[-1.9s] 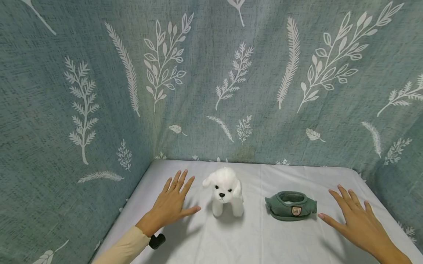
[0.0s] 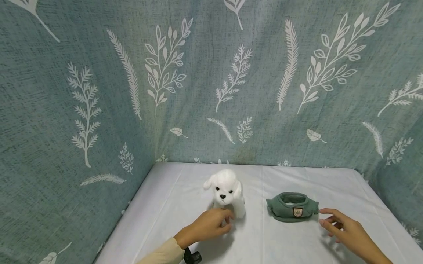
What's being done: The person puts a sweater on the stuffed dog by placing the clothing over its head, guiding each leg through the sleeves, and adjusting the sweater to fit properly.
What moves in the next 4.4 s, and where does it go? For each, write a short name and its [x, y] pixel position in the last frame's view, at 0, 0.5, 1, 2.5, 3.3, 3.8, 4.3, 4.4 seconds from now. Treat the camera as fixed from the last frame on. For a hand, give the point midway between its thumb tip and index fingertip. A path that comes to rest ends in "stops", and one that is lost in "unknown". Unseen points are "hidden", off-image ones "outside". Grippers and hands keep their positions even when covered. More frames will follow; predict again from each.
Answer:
left hand: [227, 221] [249, 223] [264, 219] [285, 205] stops
right hand: [311, 214] [309, 213] [307, 211] [299, 202] [296, 202] [294, 204] stops

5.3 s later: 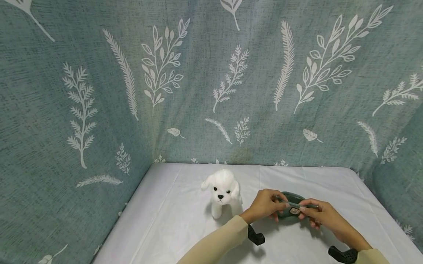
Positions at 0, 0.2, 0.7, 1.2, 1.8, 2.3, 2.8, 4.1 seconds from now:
small green sweater with badge: [291, 207] [291, 206] [291, 204] [290, 199] [286, 193] [282, 187] [277, 182] [256, 173]
left hand: [283, 204] [283, 203] [281, 201] [281, 196] [278, 190] [274, 185] [268, 179] [248, 169]
right hand: [293, 206] [293, 205] [292, 202] [293, 198] [289, 191] [287, 187] [281, 182] [261, 172]

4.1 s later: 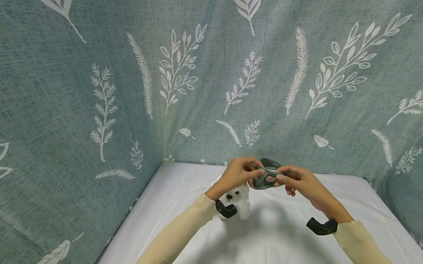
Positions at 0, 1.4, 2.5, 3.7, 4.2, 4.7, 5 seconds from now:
small green sweater with badge: [266, 175] [242, 167] [231, 176] [231, 190] [232, 192] stops
left hand: [258, 170] [233, 162] [220, 171] [221, 180] stops
right hand: [271, 174] [245, 168] [234, 174] [230, 178] [231, 178] [233, 179] [235, 182]

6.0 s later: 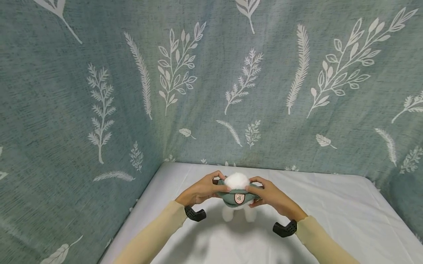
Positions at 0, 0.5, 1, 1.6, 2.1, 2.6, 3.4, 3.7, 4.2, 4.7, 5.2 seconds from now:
small green sweater with badge: [238, 197] [239, 199] [240, 200] [240, 199] [240, 201] [241, 201] [241, 199] [241, 200] [241, 199] [242, 202] [242, 206]
left hand: [223, 185] [222, 186] [227, 186] [229, 184] [227, 188] [226, 189] [227, 186] [224, 188] [226, 187] [228, 190] [227, 193]

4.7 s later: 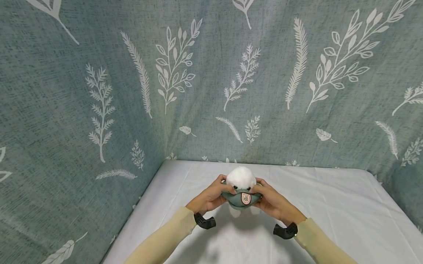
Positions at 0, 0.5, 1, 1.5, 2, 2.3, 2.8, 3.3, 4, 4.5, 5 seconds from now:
small green sweater with badge: [242, 198] [242, 202] [242, 198] [241, 199] [243, 204] [243, 206] [243, 205] [242, 205] [243, 206] [242, 207] [245, 200]
right hand: [245, 184] [244, 187] [244, 184] [244, 184] [244, 187] [245, 189] [245, 191] [246, 192] [246, 193] [244, 195] [246, 189]

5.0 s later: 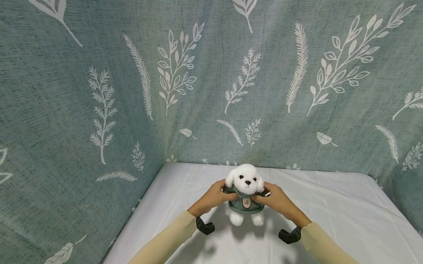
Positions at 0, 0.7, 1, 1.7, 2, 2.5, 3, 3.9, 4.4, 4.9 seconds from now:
white stuffed dog: [246, 194] [247, 202] [246, 204] [247, 207] [247, 207] [247, 207] [249, 209] [247, 208] [243, 210] [241, 210]
small green sweater with badge: [246, 202] [249, 195] [247, 192] [249, 192] [250, 192] [250, 192] [255, 194] [253, 192] [254, 194] [255, 196]
left hand: [233, 189] [235, 191] [235, 191] [236, 194] [236, 194] [231, 193] [247, 199] [248, 206] [244, 203] [242, 198]
right hand: [247, 192] [249, 192] [249, 193] [250, 195] [250, 196] [257, 194] [256, 201] [255, 199] [255, 199] [258, 193]

